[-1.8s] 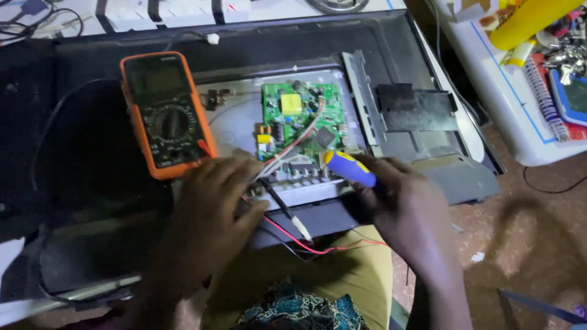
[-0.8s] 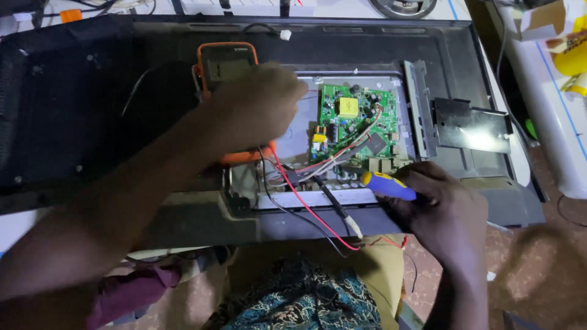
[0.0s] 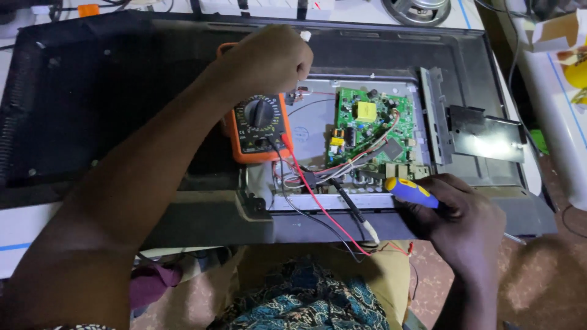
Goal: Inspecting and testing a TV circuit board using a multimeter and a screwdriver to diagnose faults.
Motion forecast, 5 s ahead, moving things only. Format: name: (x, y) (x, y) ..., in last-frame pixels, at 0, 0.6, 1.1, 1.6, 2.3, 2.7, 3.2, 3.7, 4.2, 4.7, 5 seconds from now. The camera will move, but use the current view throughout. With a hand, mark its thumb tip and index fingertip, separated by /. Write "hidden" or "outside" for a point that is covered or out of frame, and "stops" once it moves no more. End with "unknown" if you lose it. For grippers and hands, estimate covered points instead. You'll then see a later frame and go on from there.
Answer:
left hand: (275, 73)/(283, 71) (283, 91)/(282, 91) (285, 90)/(283, 98) (290, 94)/(290, 105) (290, 95)/(293, 106) (294, 92)/(310, 98) (291, 87)/(302, 101) (288, 85)/(306, 92) (292, 100)/(298, 94) (288, 89)/(289, 97) (294, 92)/(282, 96)

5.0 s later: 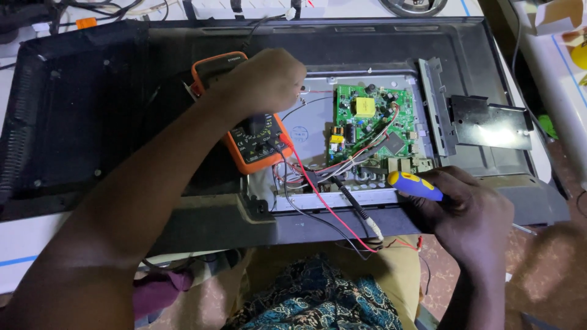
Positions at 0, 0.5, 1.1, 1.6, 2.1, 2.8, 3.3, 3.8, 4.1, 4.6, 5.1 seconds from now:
blue and yellow screwdriver: (437, 193) (436, 194) (436, 194) (455, 174) (380, 103) (395, 107) (395, 104) outside outside outside (495, 162)
thin red and black wire with white connector: (316, 92) (321, 93) (322, 93) (329, 87) (352, 97) (319, 96) hidden hidden hidden hidden hidden
left hand: (291, 92)/(278, 97) (291, 93)/(295, 103) (294, 87)/(292, 101) (328, 86)/(329, 84) (350, 101)/(353, 99) (293, 87)/(286, 94) (355, 83)/(370, 85) (324, 90)/(335, 87) (323, 97)/(331, 95) (323, 95)/(330, 95) (355, 119)/(364, 86)
right hand: (403, 192)/(415, 183) (404, 191)/(420, 181) (403, 190)/(420, 186) (429, 172)/(432, 168) (355, 115)/(343, 96) (373, 123)/(362, 102) (375, 116)/(364, 92) outside outside outside (484, 181)/(489, 148)

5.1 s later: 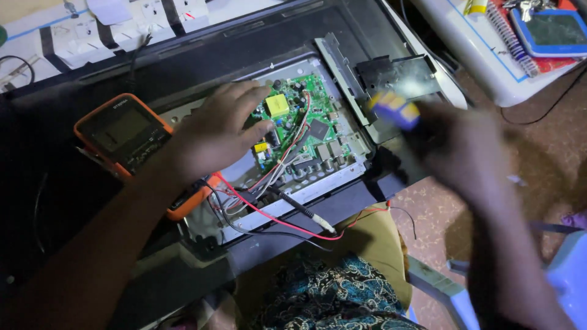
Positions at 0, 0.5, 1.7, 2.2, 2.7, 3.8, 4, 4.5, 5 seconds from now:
blue and yellow screwdriver: (410, 117) (358, 173) (366, 143) (370, 141) (370, 138) (390, 135) (400, 132) (406, 132) (404, 135)
green circuit board: (295, 126) (295, 125) (292, 133) (295, 134) (297, 133) (299, 136) stops
left hand: (270, 122)/(268, 85) (276, 149)/(274, 89) (275, 159)/(269, 107) (277, 157)/(270, 110) (280, 157)/(268, 113) (279, 165)/(272, 118) (271, 129)/(269, 104) (227, 114)/(228, 122) (252, 92)/(270, 99)
right hand: (406, 138)/(401, 106) (338, 184)/(338, 153) (350, 150)/(350, 128) (362, 151)/(351, 133) (360, 147)/(358, 147) (365, 138)/(362, 130) (375, 135)/(371, 126) (382, 134)/(376, 118) (381, 137)/(375, 121)

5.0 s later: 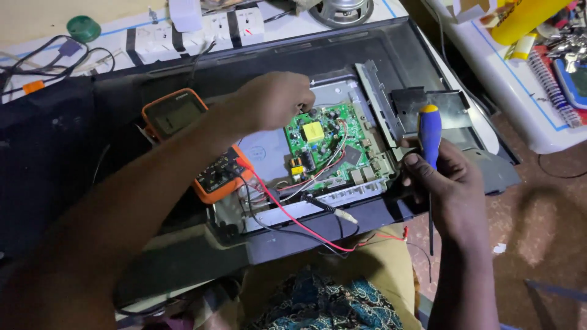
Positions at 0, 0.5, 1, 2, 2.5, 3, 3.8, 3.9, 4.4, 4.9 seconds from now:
blue and yellow screwdriver: (429, 159) (428, 160) (392, 191) (397, 188) stops
thin red and black wire with white connector: (310, 86) hidden hidden (311, 98) (323, 105) (326, 106) (330, 108) (329, 107) (321, 109) hidden
left hand: (291, 104)/(306, 113) (289, 98)/(285, 105) (288, 91)/(278, 101) (307, 97)/(317, 100) (323, 101)/(331, 106) (313, 99)/(315, 105) (317, 100)/(328, 111) (313, 99)/(324, 108) (325, 109)/(321, 107) (322, 94)/(334, 108)
right hand: (406, 157)/(403, 142) (404, 160)/(401, 146) (374, 201)/(371, 184) (375, 194)/(372, 176) (372, 191)/(371, 180) (372, 191)/(371, 177) (373, 192)/(372, 183) (375, 191)/(373, 180) (378, 193)/(379, 183) (380, 196)/(381, 188)

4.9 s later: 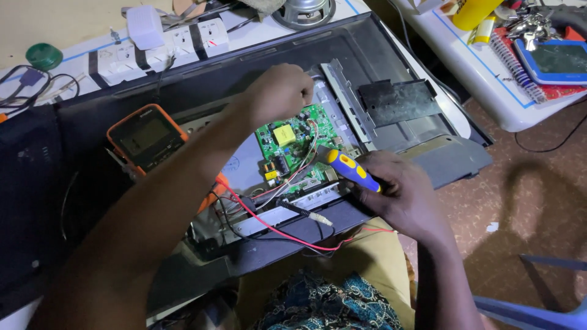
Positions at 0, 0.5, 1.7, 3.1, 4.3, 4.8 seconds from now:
blue and yellow screwdriver: (372, 184) (373, 186) (371, 176) (453, 161) (453, 168) (445, 179)
thin red and black wire with white connector: hidden hidden hidden (291, 113) (271, 112) (271, 112)
left hand: (291, 97)/(305, 110) (291, 95)/(288, 108) (291, 145)/(293, 117) (280, 148)/(292, 114) (252, 139)/(256, 148) (260, 185)/(232, 168)
right hand: (353, 193)/(354, 184) (351, 191)/(351, 182) (369, 190)/(361, 175) (427, 157)/(427, 141) (435, 165)/(436, 146) (446, 169)/(442, 155)

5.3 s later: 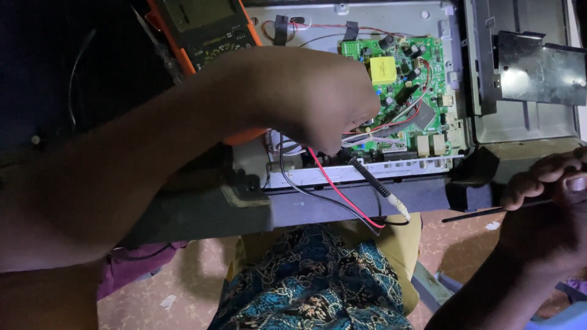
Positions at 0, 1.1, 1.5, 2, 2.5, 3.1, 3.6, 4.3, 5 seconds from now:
blue and yellow screwdriver: (564, 200) outside (525, 203) (392, 273) (395, 309) (372, 251) (371, 255) (401, 245) (480, 185)
black test probe with white tape: (379, 187) (379, 187) (379, 187) (343, 188) (330, 235) (315, 207) (324, 206) (344, 208) (344, 208)
left hand: (317, 128)/(320, 121) (322, 138)/(327, 128) (326, 135)/(329, 131) (334, 141)/(336, 130) (319, 129)/(330, 127) (316, 121)/(330, 126) (319, 121)/(322, 118) (323, 134)/(323, 134) (328, 18)/(350, 34)
right hand: (568, 182)/(578, 160) (557, 175)/(574, 160) (489, 189)/(487, 171) (363, 276)/(347, 228) (359, 320)/(347, 326) (347, 259)/(341, 225) (349, 262)/(331, 221) (399, 258)/(377, 200) (442, 180)/(458, 142)

